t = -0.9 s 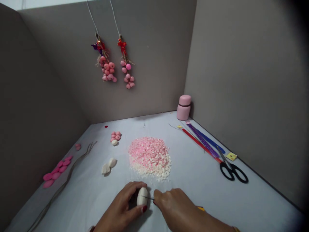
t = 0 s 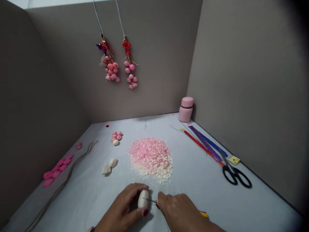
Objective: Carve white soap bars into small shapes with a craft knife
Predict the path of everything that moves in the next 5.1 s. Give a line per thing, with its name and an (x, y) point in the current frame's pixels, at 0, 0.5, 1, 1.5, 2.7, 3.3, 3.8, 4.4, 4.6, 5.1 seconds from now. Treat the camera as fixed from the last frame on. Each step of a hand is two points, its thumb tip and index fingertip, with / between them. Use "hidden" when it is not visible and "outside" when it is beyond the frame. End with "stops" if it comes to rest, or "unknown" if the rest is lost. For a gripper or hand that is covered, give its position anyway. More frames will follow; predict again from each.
yellow-handled craft knife: (156, 202) (154, 203) (156, 204) (161, 204) (163, 191) (164, 192) stops
left hand: (147, 210)/(150, 190) (147, 208)/(149, 190) (146, 211)/(150, 192) (144, 208)/(146, 189) (133, 187)/(138, 178) (129, 201)/(138, 177) (131, 195)/(138, 177) (133, 190)/(137, 175) (134, 189)/(137, 175) (134, 187)/(137, 173)
right hand: (166, 210)/(161, 207) (172, 216)/(161, 209) (168, 214)/(162, 210) (175, 215)/(168, 211) (165, 193)/(167, 200) (165, 194)/(168, 203) stops

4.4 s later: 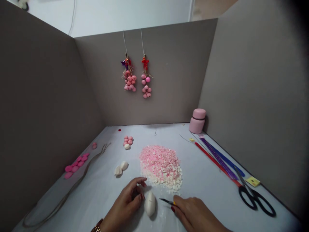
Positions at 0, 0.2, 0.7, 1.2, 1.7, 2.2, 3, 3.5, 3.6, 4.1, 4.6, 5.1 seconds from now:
yellow-handled craft knife: (174, 204) (174, 203) (174, 204) (174, 204) (174, 204) (174, 204) (174, 204) (170, 202) (167, 207) (168, 207) (167, 208) (166, 208)
left hand: (143, 195)/(147, 180) (144, 194)/(148, 180) (144, 192)/(147, 179) (144, 186)/(144, 195) (142, 185)/(145, 184) (137, 187)/(142, 176) (125, 177)/(136, 168) (154, 215)/(156, 188) (155, 215)/(157, 189) (146, 196)/(150, 181) (155, 216)/(157, 190) (156, 217)/(158, 193)
right hand: (174, 205)/(177, 214) (175, 205)/(177, 215) (175, 206)/(177, 216) (175, 206)/(178, 216) (175, 206)/(178, 216) (175, 206)/(178, 216) (175, 207)/(177, 216) (177, 208)/(173, 212) (176, 210)/(172, 215) (174, 209)/(172, 216) (171, 208)/(170, 215) (169, 207)/(169, 215)

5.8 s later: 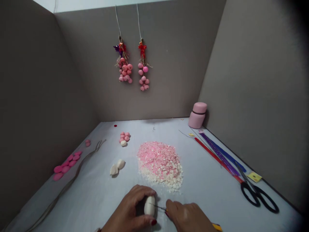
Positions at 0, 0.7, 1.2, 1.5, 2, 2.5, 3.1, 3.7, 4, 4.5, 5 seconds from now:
yellow-handled craft knife: (165, 209) (164, 210) (162, 208) (161, 210) (166, 205) (167, 204) (167, 206) (167, 215) (167, 214) (165, 215) (164, 215)
white soap bar: (150, 206) (150, 206) (149, 205) (147, 204) (146, 210) (146, 217) (150, 211) stops
left hand: (156, 223)/(157, 195) (158, 224)/(158, 197) (156, 221)/(157, 195) (152, 217)/(157, 195) (151, 227)/(157, 199) outside/(156, 212) (155, 228)/(153, 196) outside/(157, 204) outside/(154, 204) outside/(155, 204) outside/(154, 203)
right hand: (174, 210)/(170, 217) (178, 221)/(170, 217) (179, 224)/(167, 214) (180, 226)/(168, 218) (175, 212)/(172, 215) (175, 211)/(170, 219) (175, 212)/(169, 218) (175, 220)/(171, 225) (173, 220)/(172, 225) (180, 226)/(171, 222) outside/(171, 223)

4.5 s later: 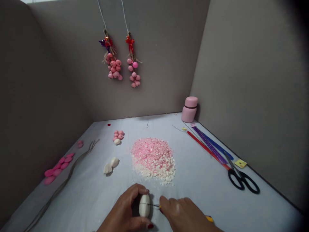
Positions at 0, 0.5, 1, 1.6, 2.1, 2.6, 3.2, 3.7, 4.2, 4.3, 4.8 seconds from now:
white soap bar: (144, 206) (146, 207) (149, 209) (151, 210) (152, 211) (153, 209) (153, 203) (148, 202) (145, 207) (145, 208) (147, 217)
left hand: (152, 226)/(148, 197) (151, 225)/(147, 196) (151, 224)/(147, 197) (153, 226)/(148, 198) (153, 224)/(148, 196) (151, 224)/(148, 197) (151, 227)/(148, 196) (152, 226)/(149, 197) (153, 228)/(149, 198) (152, 228)/(150, 197) (148, 220)/(152, 198)
right hand: (173, 215)/(164, 212) (173, 222)/(165, 214) (175, 222)/(164, 212) (174, 220)/(164, 213) (171, 218)/(164, 214) (168, 217)/(163, 216) (171, 216)/(166, 216) (170, 217)/(162, 214) (170, 217)/(159, 212) (169, 217)/(159, 211) (172, 222)/(159, 210)

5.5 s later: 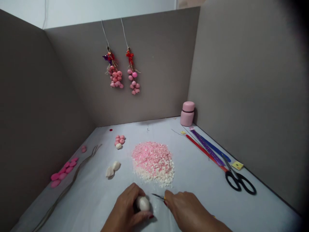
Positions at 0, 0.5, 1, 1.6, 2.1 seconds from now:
yellow-handled craft knife: (165, 198) (163, 195) (168, 182) (166, 182) (165, 183)
white soap bar: (143, 204) (141, 200) (124, 225) stops
white soap half: hidden (137, 205) (130, 199) (122, 193) (122, 193)
left hand: (152, 213)/(145, 202) (138, 210)/(141, 203) (147, 214)/(150, 195) (112, 172)/(114, 166) (117, 168)/(116, 161)
right hand: (173, 207)/(169, 207) (165, 198)/(165, 206) (167, 185)/(163, 182) (167, 184)/(164, 186) (166, 186)/(162, 186)

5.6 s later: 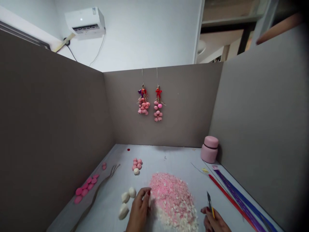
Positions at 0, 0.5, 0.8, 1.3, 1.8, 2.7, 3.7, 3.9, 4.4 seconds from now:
yellow-handled craft knife: hidden (194, 215) (182, 231) outside (191, 224) outside (195, 218) (187, 226) outside
white soap bar: (149, 200) (165, 216) (165, 218) (167, 221) (167, 222) (166, 221) (166, 222) (164, 218) (165, 219)
left hand: (150, 190)/(154, 189) (166, 217)/(167, 208) unknown

